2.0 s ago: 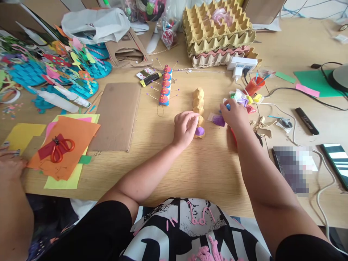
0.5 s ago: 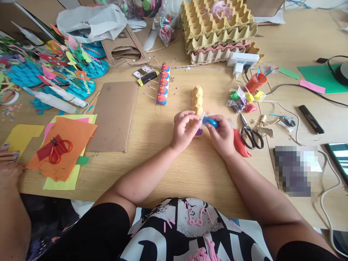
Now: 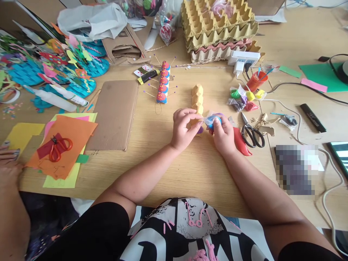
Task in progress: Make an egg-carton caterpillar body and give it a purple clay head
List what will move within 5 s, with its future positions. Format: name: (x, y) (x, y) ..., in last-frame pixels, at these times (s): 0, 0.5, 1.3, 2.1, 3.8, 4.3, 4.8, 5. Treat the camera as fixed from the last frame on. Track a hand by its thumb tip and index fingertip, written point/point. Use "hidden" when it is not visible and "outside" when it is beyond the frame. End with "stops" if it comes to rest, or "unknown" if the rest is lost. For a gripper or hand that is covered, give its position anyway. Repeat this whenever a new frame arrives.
left hand: (202, 120)/(200, 118) (203, 121)/(199, 121) (202, 121)/(202, 125) (201, 120)/(199, 124) (199, 116)/(194, 116) (205, 124)/(207, 116) (205, 124)/(205, 119) (204, 123)/(203, 120)
right hand: (215, 117)/(210, 123) (218, 114)/(213, 128) (221, 115)/(218, 113) (205, 124)/(207, 128) (203, 127)/(208, 115) (211, 121)/(214, 120) unknown

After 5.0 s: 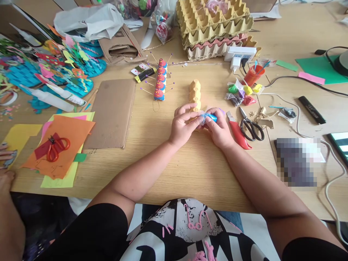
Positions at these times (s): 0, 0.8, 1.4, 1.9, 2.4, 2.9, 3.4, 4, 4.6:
small plastic bag of blue clay: (209, 117) (209, 118) (209, 119) (214, 115) (216, 113) (214, 113) (210, 114) (207, 115) (208, 115)
left hand: (202, 117)/(201, 114) (204, 119)/(203, 115) (200, 116)/(200, 113) (196, 111)/(195, 110) (194, 110)/(194, 105) (202, 117)/(197, 105) stops
right hand: (205, 118)/(207, 117) (207, 117)/(209, 119) (204, 118)/(208, 118) (211, 110)/(217, 112) (213, 109)/(216, 110) (210, 112)/(213, 109) (207, 114)/(208, 106) (203, 117)/(205, 110) (204, 117)/(204, 110)

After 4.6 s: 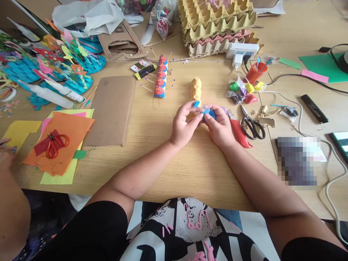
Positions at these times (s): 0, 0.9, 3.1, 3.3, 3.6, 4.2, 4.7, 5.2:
small plastic bag of blue clay: (209, 113) (207, 119) hidden (220, 95) stops
small piece of blue clay: (196, 104) (191, 105) (195, 106) (196, 107) (203, 115) (204, 116) (211, 117) (208, 113)
left hand: (202, 116)/(197, 102) (204, 113)/(194, 103) (182, 105)/(195, 106) (180, 105)/(196, 107) (182, 108)/(202, 114) (183, 107)/(205, 111) (190, 108)/(204, 109) (187, 107)/(206, 115)
right hand: (205, 115)/(205, 107) (207, 113)/(207, 115) unknown

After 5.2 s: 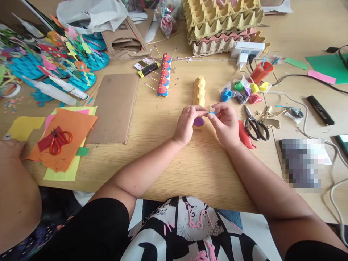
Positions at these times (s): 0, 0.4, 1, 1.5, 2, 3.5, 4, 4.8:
left hand: (191, 106)/(210, 114) (188, 105)/(211, 111) (190, 108)/(212, 114) (191, 108)/(214, 116) (186, 104)/(214, 112) (210, 116)/(210, 112) (207, 113)/(205, 114) (209, 113)/(208, 113)
right hand: (206, 115)/(210, 110) (213, 112)/(214, 112) (209, 115)/(211, 107) (211, 113)/(209, 111) (208, 115)/(211, 109) (213, 110)/(210, 123) (210, 113)/(210, 121) (211, 112)/(210, 122)

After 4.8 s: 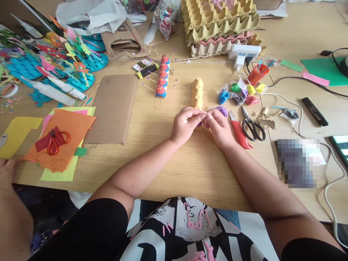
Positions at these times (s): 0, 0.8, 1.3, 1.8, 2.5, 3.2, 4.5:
small piece of blue clay: (207, 115) (205, 114) (205, 117) (199, 116) (200, 118) (203, 117) (204, 118)
left hand: (206, 114)/(205, 114) (204, 114)/(204, 112) (209, 118)/(206, 113) (200, 116)/(201, 114) (202, 119)/(203, 115) (201, 117)/(201, 115) (198, 115)/(197, 119)
right hand: (208, 113)/(207, 122) (206, 113)/(207, 121) (210, 113)/(210, 126) (202, 114)/(201, 122) (204, 115)/(203, 121) (202, 117)/(202, 124) (203, 116)/(200, 124)

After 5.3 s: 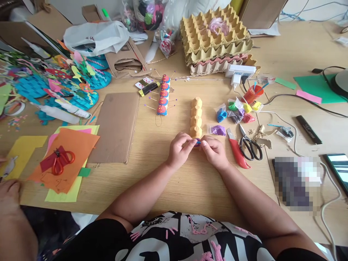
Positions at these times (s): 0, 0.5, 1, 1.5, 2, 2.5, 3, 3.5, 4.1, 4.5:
left hand: (196, 139)/(193, 145) (198, 141)/(199, 140) (199, 142)/(200, 139) (198, 140)/(198, 141) (200, 142)/(198, 143) (199, 141)/(199, 140) (198, 140)/(198, 142) (199, 141)/(197, 139) (200, 142)/(197, 143) (185, 131)/(184, 132)
right hand: (201, 141)/(201, 153) (197, 143)/(199, 145) (201, 141)/(202, 149) (200, 142)/(201, 146) (201, 140)/(202, 147) (200, 141)/(201, 146) (201, 140)/(200, 149) (198, 142)/(201, 143) (197, 143)/(203, 142) (204, 139)/(207, 140)

